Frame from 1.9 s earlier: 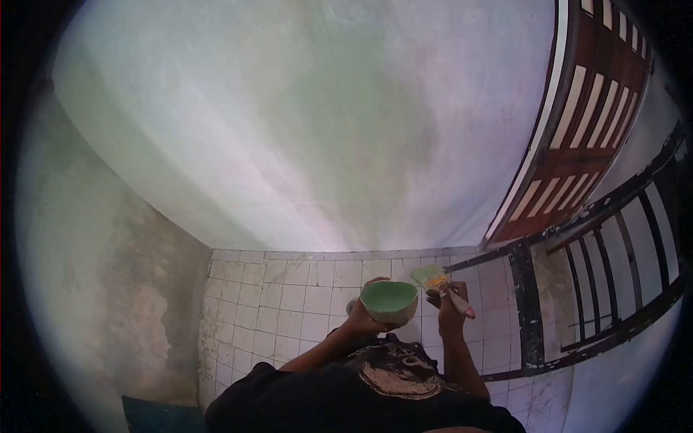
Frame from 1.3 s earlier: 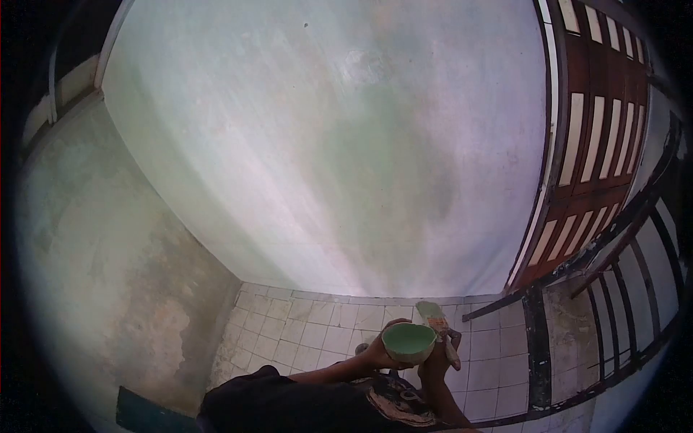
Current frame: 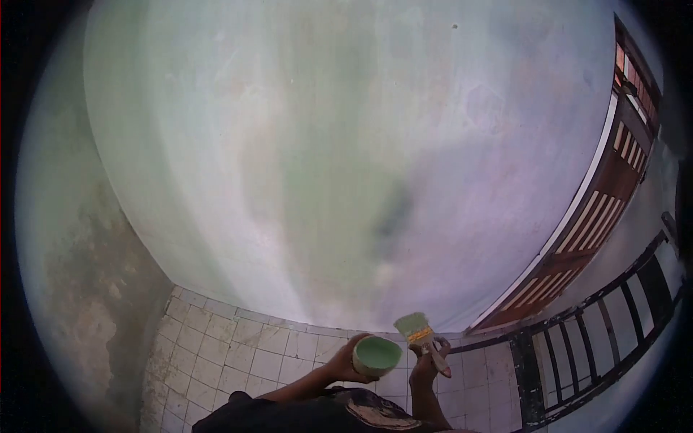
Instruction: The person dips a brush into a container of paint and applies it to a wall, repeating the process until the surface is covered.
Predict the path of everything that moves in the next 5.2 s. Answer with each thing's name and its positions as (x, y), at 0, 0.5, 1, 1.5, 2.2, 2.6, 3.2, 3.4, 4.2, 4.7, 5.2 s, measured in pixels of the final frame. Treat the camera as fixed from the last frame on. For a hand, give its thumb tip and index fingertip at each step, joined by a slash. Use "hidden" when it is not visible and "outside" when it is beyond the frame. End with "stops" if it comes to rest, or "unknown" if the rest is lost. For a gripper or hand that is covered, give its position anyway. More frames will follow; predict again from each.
small container of green paint: (376, 356) (349, 332) (357, 331) (346, 341) (346, 346) (343, 351) (336, 347) (338, 345) (355, 340) (363, 331) (365, 332)
wide paintbrush: (422, 339) (425, 318) (408, 320) (358, 328) (357, 335) (349, 346) (347, 355) (365, 355) (393, 344) (413, 328) (404, 327)
left hand: (374, 381)/(371, 336) (350, 355)/(342, 310) (354, 352)/(354, 307) (341, 360)/(342, 319) (341, 367)/(342, 323) (340, 371)/(343, 331) (339, 366)/(333, 327) (342, 366)/(335, 326) (358, 362)/(359, 316) (361, 353)/(362, 307) (363, 353)/(365, 308)
right hand: (428, 345)/(437, 338) (430, 328)/(438, 317) (418, 326)/(431, 310) (360, 335)/(357, 324) (361, 343)/(356, 331) (354, 353)/(349, 342) (354, 366)/(347, 357) (369, 366)/(365, 352) (396, 354)/(410, 348) (416, 341)/(437, 336) (410, 342)/(430, 335)

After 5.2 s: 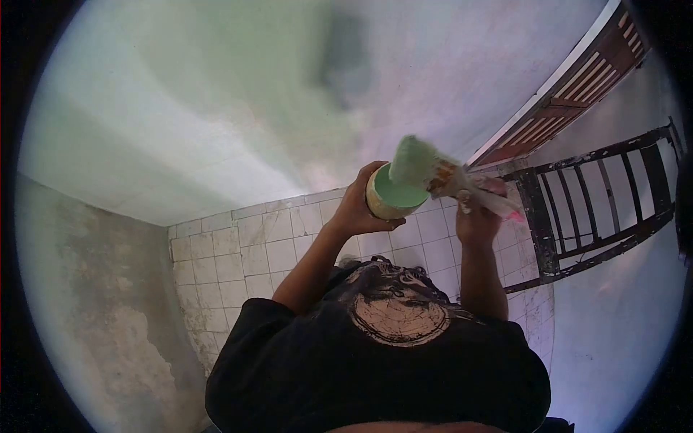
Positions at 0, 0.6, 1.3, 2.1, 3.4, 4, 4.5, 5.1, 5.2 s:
small container of green paint: (395, 194) (383, 192) (402, 106) (375, 84) (427, 91) (426, 209) (463, 242) (501, 148) (501, 137)
wide paintbrush: (450, 180) (435, 180) (479, 90) (455, 100) (494, 78) (490, 112) (570, 29) hidden hidden
left hand: (400, 222)/(385, 164) (397, 221)/(378, 161) (414, 133)/(397, 89) (367, 108)/(382, 66) (450, 125)/(429, 77) (462, 212)/(425, 157) (489, 261)/(445, 208) (527, 171)/(479, 132) (526, 157)/(478, 120)
right hand: (462, 199)/(485, 187) (449, 186)/(458, 182) (492, 99)/(489, 96) (466, 108)/(465, 107) (502, 87)/(503, 88) (501, 114)/(501, 113) (578, 44)/(574, 36) unknown

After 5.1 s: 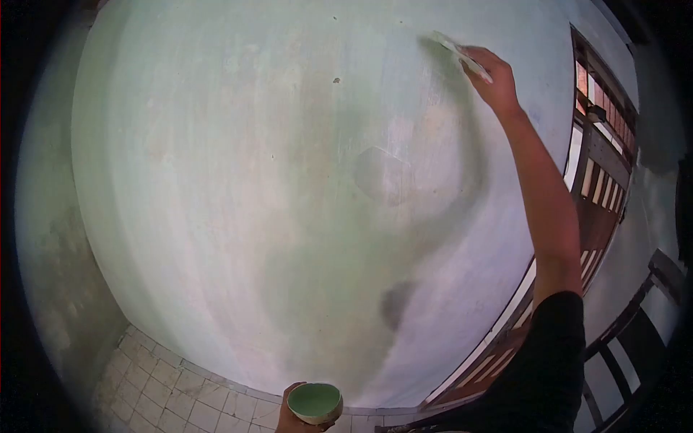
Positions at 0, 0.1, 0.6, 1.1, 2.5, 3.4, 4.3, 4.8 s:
small container of green paint: (315, 403) (324, 394) (328, 377) (326, 381) (308, 366) (312, 344) (283, 386) (269, 403)
wide paintbrush: (459, 54) (448, 46) (441, 121) hidden (428, 216) (433, 192) (420, 227) (403, 301)
left hand: (330, 428)/(306, 385) (342, 416)/(313, 376) (346, 398)/(318, 361) (344, 400)/(317, 366) (322, 389)/(298, 349) (325, 371)/(301, 330) (300, 410)/(275, 366) (284, 428)/(262, 384)
right hand: (470, 63)/(466, 47) (460, 56)/(452, 39) (455, 129)/(447, 117) (454, 21)/(454, 17) (433, 222)/(428, 213) (438, 197)/(429, 185) (427, 231)/(420, 219) (411, 314)/(403, 307)

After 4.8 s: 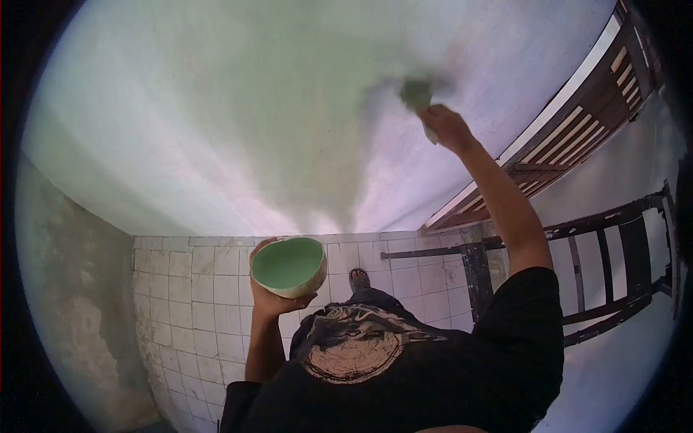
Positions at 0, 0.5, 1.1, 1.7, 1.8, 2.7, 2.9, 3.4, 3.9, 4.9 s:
small container of green paint: (289, 267) (302, 258) (312, 246) (312, 249) (315, 247) (325, 222) (327, 224) (311, 232) (316, 227) (311, 242)
wide paintbrush: (422, 108) (431, 83) (441, 50) (421, 105) (455, 36) (446, 51) outside outside outside outside
left hand: (315, 296)/(274, 243) (330, 286)/(287, 233) (338, 275)/(296, 221) (334, 282)/(295, 224) (336, 279)/(296, 223) (348, 252)/(305, 202) (351, 251)/(307, 203) (336, 259)/(294, 217) (341, 252)/(300, 208) (335, 266)/(294, 218)
right hand: (432, 124)/(422, 115) outside (446, 59)/(443, 45) (431, 117)/(422, 101) (464, 54)/(459, 37) (459, 63)/(446, 47) outside outside unknown

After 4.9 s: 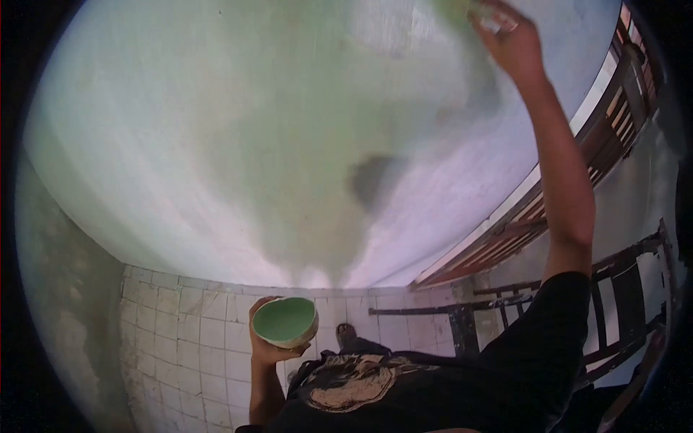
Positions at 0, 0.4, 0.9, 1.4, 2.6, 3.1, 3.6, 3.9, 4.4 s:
small container of green paint: (286, 323) (273, 338) (241, 371) (255, 325) (248, 252) (254, 248) (257, 249) (261, 252) (266, 252)
wide paintbrush: (476, 13) (402, 188) (454, 100) (398, 219) (444, 127) (393, 227) (421, 158) (396, 216) (403, 191)
left hand: (309, 347)/(271, 299) (297, 363)/(258, 316) (268, 398)/(227, 345) (273, 353)/(249, 298) (234, 279)/(260, 228) (241, 278)/(264, 225) (241, 278)/(268, 227) (244, 279)/(272, 228) (252, 281)/(278, 230)
right hand: (475, 17)/(475, 5) (406, 199)/(402, 191) (458, 106)/(466, 105) (403, 217)/(405, 221) (454, 131)/(455, 128) (400, 222)/(400, 224) (425, 169)/(431, 167) (398, 218)/(401, 217) (403, 201)/(410, 201)

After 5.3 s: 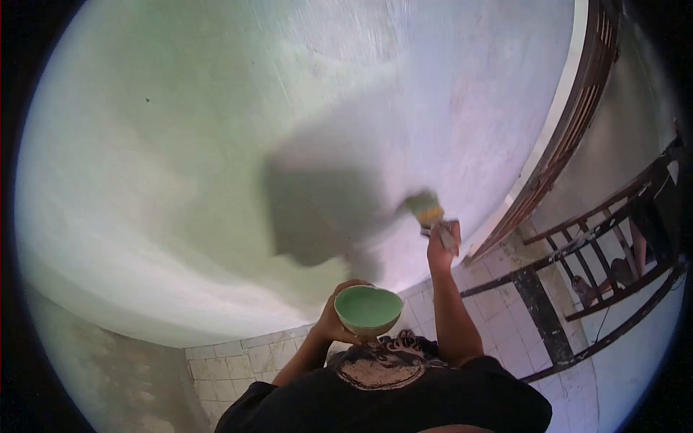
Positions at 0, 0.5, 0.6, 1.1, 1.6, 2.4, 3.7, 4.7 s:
small container of green paint: (368, 310) (375, 305) (378, 306) (360, 313) (347, 314) (340, 318) (343, 309) hidden
wide paintbrush: (433, 218) (481, 68) (465, 81) (446, 142) outside hidden hidden hidden
left hand: (366, 345)/(359, 283) (381, 340)/(369, 279) (378, 342)/(368, 279) (362, 344)/(350, 287) (351, 345)/(338, 287) (352, 347)/(330, 292) (356, 341)/(331, 285) unknown
right hand: (437, 224)/(440, 227) (474, 66)/(478, 77) (472, 80)/(477, 92) (450, 133)/(455, 143) outside unknown

